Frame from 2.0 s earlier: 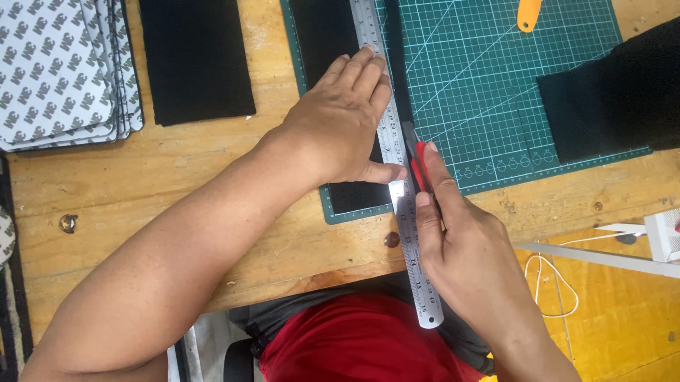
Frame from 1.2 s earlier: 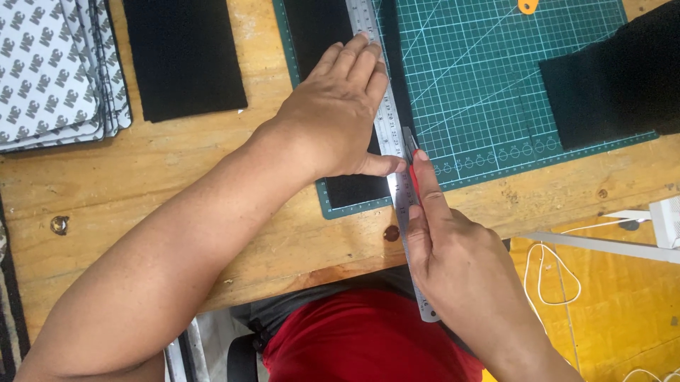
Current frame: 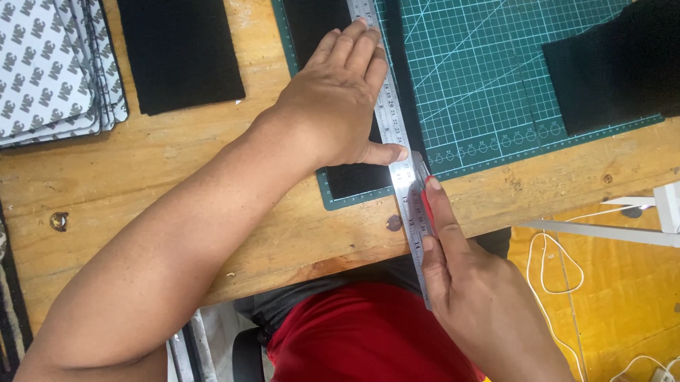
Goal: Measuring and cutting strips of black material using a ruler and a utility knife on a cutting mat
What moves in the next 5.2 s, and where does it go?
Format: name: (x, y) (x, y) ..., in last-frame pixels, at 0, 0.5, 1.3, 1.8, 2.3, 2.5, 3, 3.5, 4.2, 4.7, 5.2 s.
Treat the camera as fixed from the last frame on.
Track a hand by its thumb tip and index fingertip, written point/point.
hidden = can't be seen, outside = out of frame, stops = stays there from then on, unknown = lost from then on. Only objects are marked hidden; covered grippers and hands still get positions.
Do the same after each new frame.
red utility knife: (428, 206) (431, 219) (468, 233) (473, 86) (557, 63) (568, 52) (551, 73) stops
steel ruler: (392, 129) (391, 129) (393, 130) (390, 124) (390, 121) (390, 120) (394, 123) (414, 91) (441, 77) (453, 91) (450, 77)
rectangular black fabric piece: (319, 42) (316, 42) (320, 45) (322, 49) (327, 65) (329, 69) (336, 73) (352, 81) (350, 78) (339, 79) (322, 75)
thin black offcut strip: (401, 69) (401, 69) (401, 69) (436, 68) outside stops
left hand: (404, 160)/(381, 50) (402, 160)/(381, 46) (401, 158)/(383, 46) (399, 162)/(381, 49) (399, 163)/(382, 50) (399, 160)/(382, 48) (402, 159)/(382, 46) (396, 154)/(384, 26) (379, 142)/(352, 46) (336, 85)/(293, 19) (312, 64)/(275, 2)
right hand: (427, 251)/(434, 184) (429, 269)/(435, 203) (469, 272)/(488, 204) (423, 173)/(478, 87) (531, 115)/(576, 42) (559, 84)/(587, 52) (481, 162)/(501, 99) (457, 209)/(451, 174) (502, 174)/(499, 136) (405, 69)/(386, 23) (379, 81)/(359, 30)

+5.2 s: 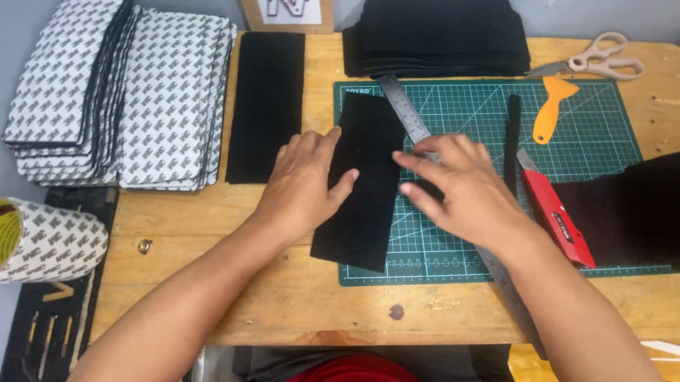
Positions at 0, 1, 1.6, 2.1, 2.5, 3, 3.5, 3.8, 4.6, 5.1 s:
rectangular black fabric piece: (361, 180) (349, 177) (353, 160) (360, 146) (361, 146) (371, 161) (378, 169) (380, 171) (319, 146) (273, 111)
left hand: (355, 172)/(338, 128) (334, 140)/(327, 142) (331, 128)/(331, 112) (330, 135)/(317, 75) (319, 131)/(307, 81) (328, 135)/(319, 86) (333, 144)/(328, 87) (338, 145)/(338, 103) (290, 104)/(291, 86) (244, 83)/(201, 19)
right hand: (403, 194)/(394, 156) (404, 181)/(407, 119) (407, 191)/(391, 160) (406, 201)/(403, 145) (413, 192)/(404, 152) (412, 187)/(408, 156) (414, 180)/(412, 147) (420, 176)/(417, 165) (414, 170)/(403, 145) (412, 168)/(398, 148)

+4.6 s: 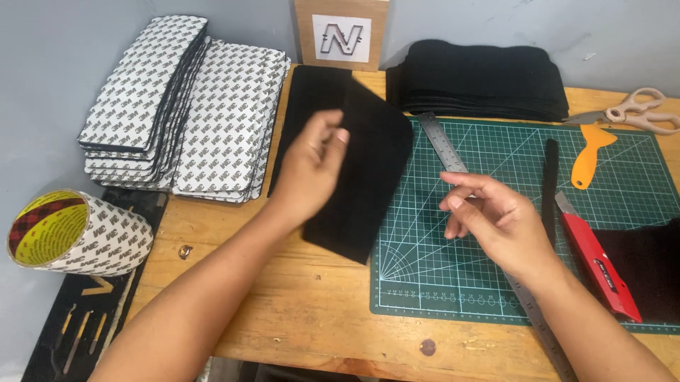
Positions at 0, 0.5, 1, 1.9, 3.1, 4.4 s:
rectangular black fabric piece: (361, 172) (321, 137) (322, 124) (319, 122) (327, 132) (329, 134)
left hand: (340, 131)/(341, 116) (298, 110)/(272, 52) (335, 170)/(331, 137) (360, 171)/(345, 132) (366, 161)/(329, 138) (361, 130)/(337, 93)
right hand: (454, 203)/(443, 178) (452, 201)/(438, 180) (451, 204)/(438, 186) (452, 204)/(438, 192) (453, 204)/(437, 194) (456, 206)/(440, 198)

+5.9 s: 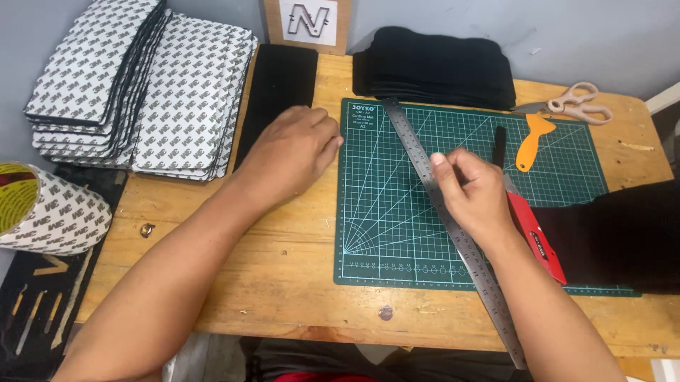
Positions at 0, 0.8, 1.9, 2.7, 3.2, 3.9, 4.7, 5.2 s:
red utility knife: (535, 236) (535, 236) (535, 236) (535, 236) (535, 236) (535, 236) (524, 224) (504, 231)
thin black offcut strip: (499, 149) (499, 149) (497, 180) (520, 203) (629, 345) hidden hidden hidden
long black fabric sheet: (616, 239) (616, 239) (616, 239) (616, 239) (616, 239) (616, 239) (628, 210) (611, 216)
left hand: (340, 147)/(332, 141) (332, 151)/(325, 150) (347, 174)/(338, 175) (348, 180)/(340, 179) (350, 179)/(340, 179) (357, 195)/(358, 181) (354, 197)/(356, 182) (354, 201)/(356, 186)
right hand: (436, 157)/(433, 175) (448, 154)/(438, 146) (484, 212)/(499, 190) (544, 223)/(525, 194) (655, 368)/outside (621, 352)/(616, 336) (513, 262)/(534, 231) (490, 264)/(508, 235)

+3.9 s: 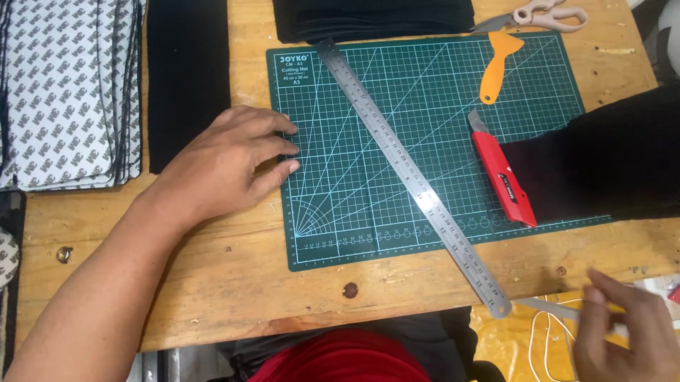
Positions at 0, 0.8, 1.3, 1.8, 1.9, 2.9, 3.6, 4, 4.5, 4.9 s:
red utility knife: (501, 173) (490, 169) (469, 181) (450, 188) (449, 188) (450, 177) (416, 107) stops
long black fabric sheet: (606, 161) (600, 165) (582, 171) (568, 176) (565, 177) (590, 177) (590, 177) (609, 163) (594, 181) (664, 199)
left hand: (295, 171)/(296, 153) (292, 174)/(294, 154) (293, 178)/(296, 158) (300, 196)/(313, 161) (300, 196)/(313, 160) (295, 197)/(306, 163) (296, 197)/(306, 162) (297, 197)/(306, 162) (310, 198)/(319, 162) (355, 245)/(369, 216)
right hand: (596, 286)/(590, 271) (481, 213)/(501, 175) (455, 221)/(472, 185) (436, 228)/(453, 194) (432, 230)/(451, 194) (454, 214)/(448, 186) (487, 188)/(496, 146) (489, 210)/(503, 176) (435, 232)/(450, 193) (416, 242)/(425, 203)

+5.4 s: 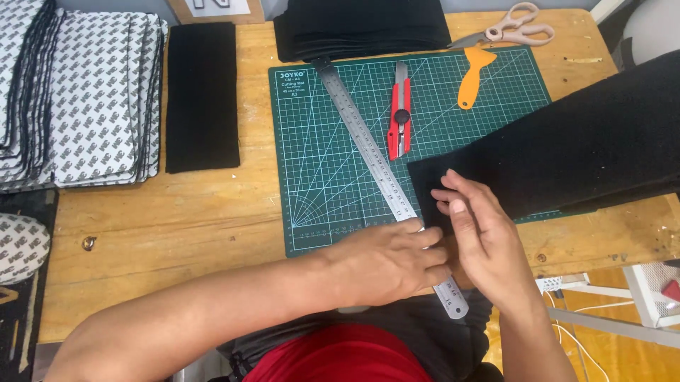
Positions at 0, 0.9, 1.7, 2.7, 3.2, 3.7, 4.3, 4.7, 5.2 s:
steel ruler: (388, 183) (373, 189) (376, 189) (372, 184) (385, 183) (365, 193) (345, 196) stops
long black fabric sheet: (558, 154) (514, 160) (484, 164) (483, 164) (469, 163) (454, 168) (448, 160) (439, 156) (428, 156)
left hand: (426, 276)/(437, 272) (416, 276)/(422, 277) (373, 261)/(371, 226) (379, 281)/(373, 232) (373, 280)/(368, 228) (349, 271)/(347, 218) (331, 248)/(323, 219) (328, 244)/(320, 222) (325, 240)/(319, 222)
right hand: (456, 204)/(444, 175) (422, 211)/(401, 190) (402, 227)/(401, 190) (402, 235)/(384, 201) (406, 250)/(386, 211) (514, 225)/(541, 214) (452, 227)/(466, 192) (471, 215)/(486, 192) (483, 206)/(499, 191)

